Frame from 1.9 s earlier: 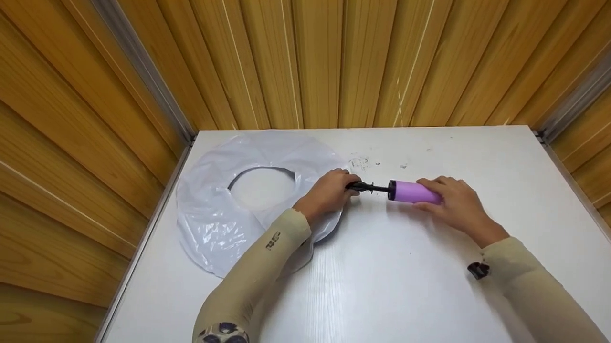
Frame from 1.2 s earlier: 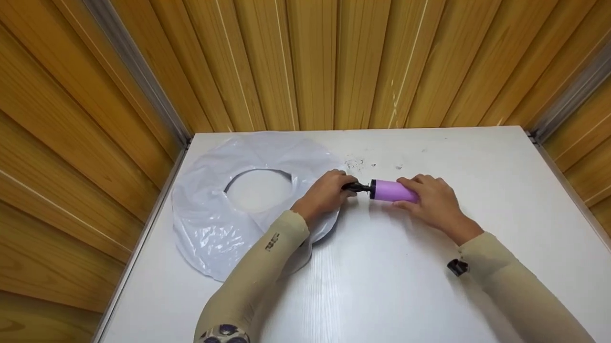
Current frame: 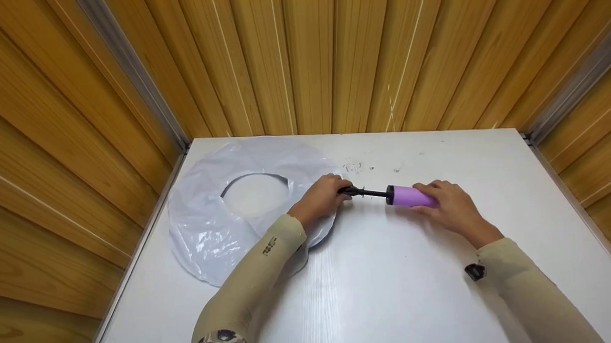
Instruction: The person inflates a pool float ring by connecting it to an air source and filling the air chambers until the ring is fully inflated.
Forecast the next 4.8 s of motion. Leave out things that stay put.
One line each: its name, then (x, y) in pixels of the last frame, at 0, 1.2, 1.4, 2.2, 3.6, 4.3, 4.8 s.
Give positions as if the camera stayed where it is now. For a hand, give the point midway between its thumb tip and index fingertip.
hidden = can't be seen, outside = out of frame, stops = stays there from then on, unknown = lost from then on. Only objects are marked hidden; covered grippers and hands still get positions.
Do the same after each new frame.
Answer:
purple and black hand pump: (395, 195) (406, 196) (386, 193) (402, 195) (385, 199) (382, 198) (405, 202)
right hand: (420, 199) (430, 201) (408, 197) unknown

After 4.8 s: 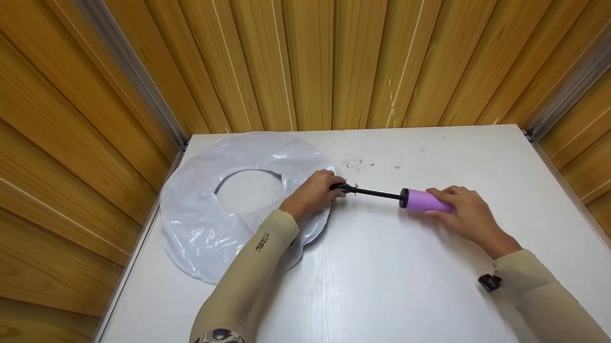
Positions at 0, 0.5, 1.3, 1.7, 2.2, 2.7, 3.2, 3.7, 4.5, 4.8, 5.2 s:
purple and black hand pump: (406, 198) (382, 193) (386, 197) (386, 195) (393, 200) (389, 194) (385, 189) (395, 194) (389, 195) (403, 197) (381, 201)
left hand: (353, 196) (367, 196) (359, 197) (363, 198) (357, 197) (358, 197) (362, 195) (352, 195) (355, 194) (347, 193) (365, 201)
right hand: (430, 205) (399, 198) (409, 202) (407, 200) (418, 203) (411, 199) (405, 197) (419, 199) (412, 198) (424, 202) (402, 209)

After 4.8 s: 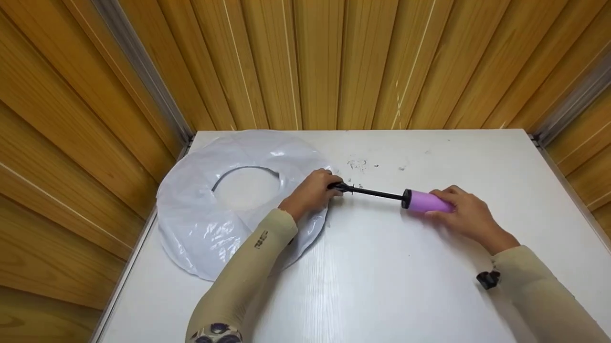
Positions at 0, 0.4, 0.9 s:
white inflatable pool ring: (216, 212) (234, 214) (225, 212)
purple and black hand pump: (408, 199) (385, 203) (409, 203)
left hand: (351, 194) (369, 202) (359, 192)
right hand: (428, 205) (406, 211) (434, 213)

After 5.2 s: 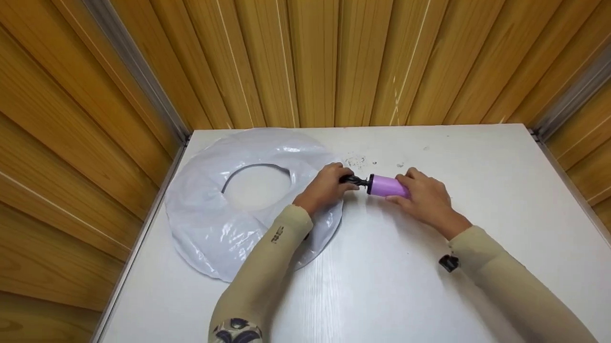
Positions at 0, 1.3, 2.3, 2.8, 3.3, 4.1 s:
purple and black hand pump: (379, 185) (386, 188) (390, 187) (397, 188) (396, 190) (404, 194)
right hand: (398, 195) (403, 195) (407, 193) (418, 196) (418, 197) (430, 201)

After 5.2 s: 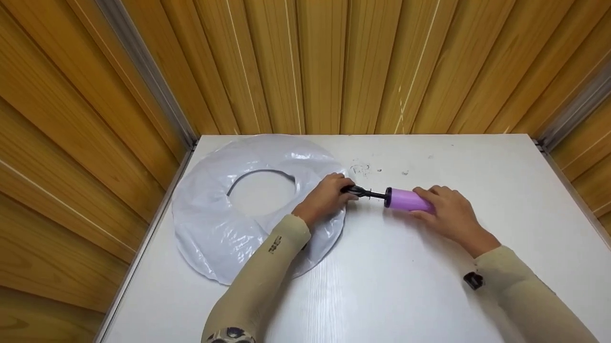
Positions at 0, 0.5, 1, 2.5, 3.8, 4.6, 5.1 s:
right hand: (417, 204) (430, 208) (407, 204) (412, 209) (412, 207) (409, 211) (410, 205)

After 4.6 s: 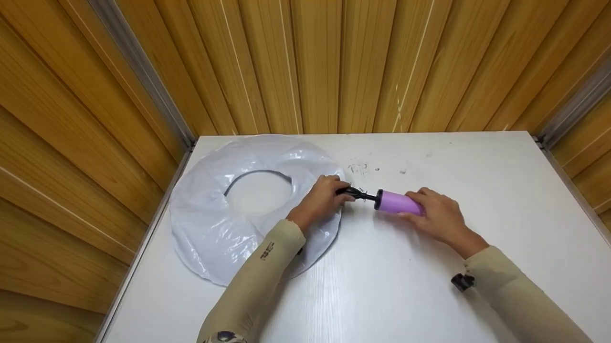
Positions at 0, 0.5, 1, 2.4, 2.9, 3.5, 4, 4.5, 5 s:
white inflatable pool ring: (229, 217) (230, 217) (220, 217) (227, 217) (229, 218) (228, 219) (228, 218) (216, 217) (230, 218)
purple and black hand pump: (387, 201) (385, 196) (413, 198) (398, 199) (383, 195) (390, 196) (382, 193) (407, 196) (382, 192)
left hand: (359, 200) (360, 197) (348, 192) (356, 195) (358, 196) (358, 196) (357, 194) (347, 193) (362, 194)
right hand: (406, 210) (407, 203) (442, 206) (423, 203) (403, 202) (411, 204) (401, 202) (433, 202) (396, 197)

